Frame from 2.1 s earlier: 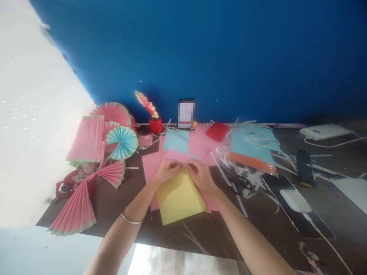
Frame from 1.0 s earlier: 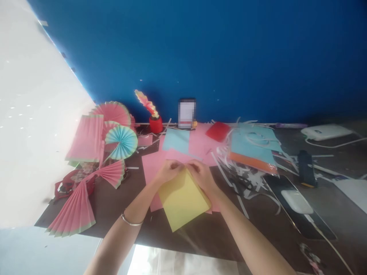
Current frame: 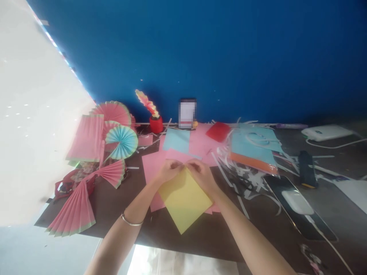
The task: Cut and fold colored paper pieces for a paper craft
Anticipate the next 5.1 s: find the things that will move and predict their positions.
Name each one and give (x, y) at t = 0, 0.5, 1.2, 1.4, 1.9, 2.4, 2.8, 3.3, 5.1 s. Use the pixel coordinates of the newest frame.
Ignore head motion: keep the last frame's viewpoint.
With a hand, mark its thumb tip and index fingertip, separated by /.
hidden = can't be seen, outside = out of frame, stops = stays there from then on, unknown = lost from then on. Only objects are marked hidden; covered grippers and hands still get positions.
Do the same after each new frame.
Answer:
left hand: (185, 165)/(184, 169) (184, 164)/(184, 165) (186, 168)/(181, 172) (185, 166)/(183, 170) (186, 169)/(177, 173) (185, 168)/(181, 172) (187, 171)/(175, 173) (186, 169)/(182, 173) (183, 170)/(181, 171)

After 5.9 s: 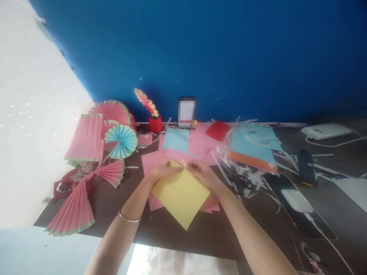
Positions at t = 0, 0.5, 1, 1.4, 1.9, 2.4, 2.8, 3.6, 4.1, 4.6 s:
yellow square paper sheet: (182, 194) (184, 167) (182, 161) (182, 163) (182, 163) (180, 161) stops
narrow yellow paper strip: (184, 163) (203, 150) (202, 154) (201, 152) (202, 153) (201, 151) (203, 151) (201, 150) (202, 153) (202, 149)
left hand: (181, 169)/(180, 167) (164, 152)/(171, 149) (175, 156)/(175, 154) (175, 157)/(175, 155) (175, 157)/(175, 155) stops
right hand: (186, 165)/(186, 170) (200, 154)/(199, 158) stops

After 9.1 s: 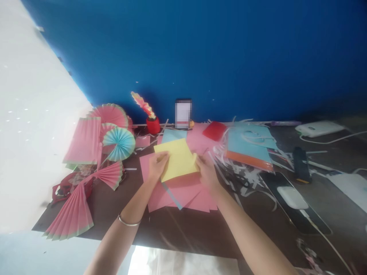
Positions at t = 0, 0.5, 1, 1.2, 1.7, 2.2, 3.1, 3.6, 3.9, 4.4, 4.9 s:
narrow yellow paper strip: (195, 157) (197, 155) (194, 148) (192, 147) (193, 147) (197, 159) (197, 159) (193, 159) (194, 160) (195, 159) (198, 159)

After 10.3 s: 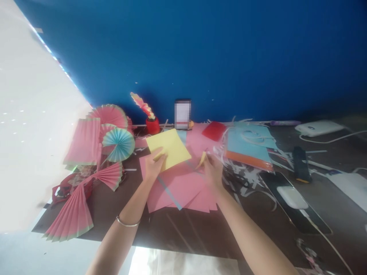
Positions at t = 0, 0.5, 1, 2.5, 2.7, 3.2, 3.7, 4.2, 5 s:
yellow square paper sheet: (169, 150) (166, 149) (169, 150) (176, 156) (176, 157) (177, 157) (178, 159) (179, 161) (175, 157)
left hand: (166, 154)/(163, 148) (164, 153)/(161, 147) (165, 154)/(163, 148) (172, 160)/(170, 151) (172, 160)/(171, 151) (172, 161)/(171, 152) (173, 163)/(172, 153) (175, 164)/(175, 155) (171, 162)/(171, 153)
right hand: (204, 154)/(201, 158) (205, 155)/(210, 163) (204, 152)/(206, 153) (197, 157)/(194, 159) (196, 158)/(194, 160) (196, 160)/(195, 161) (204, 154)/(202, 156) (200, 156)/(198, 158) (209, 155)/(207, 156)

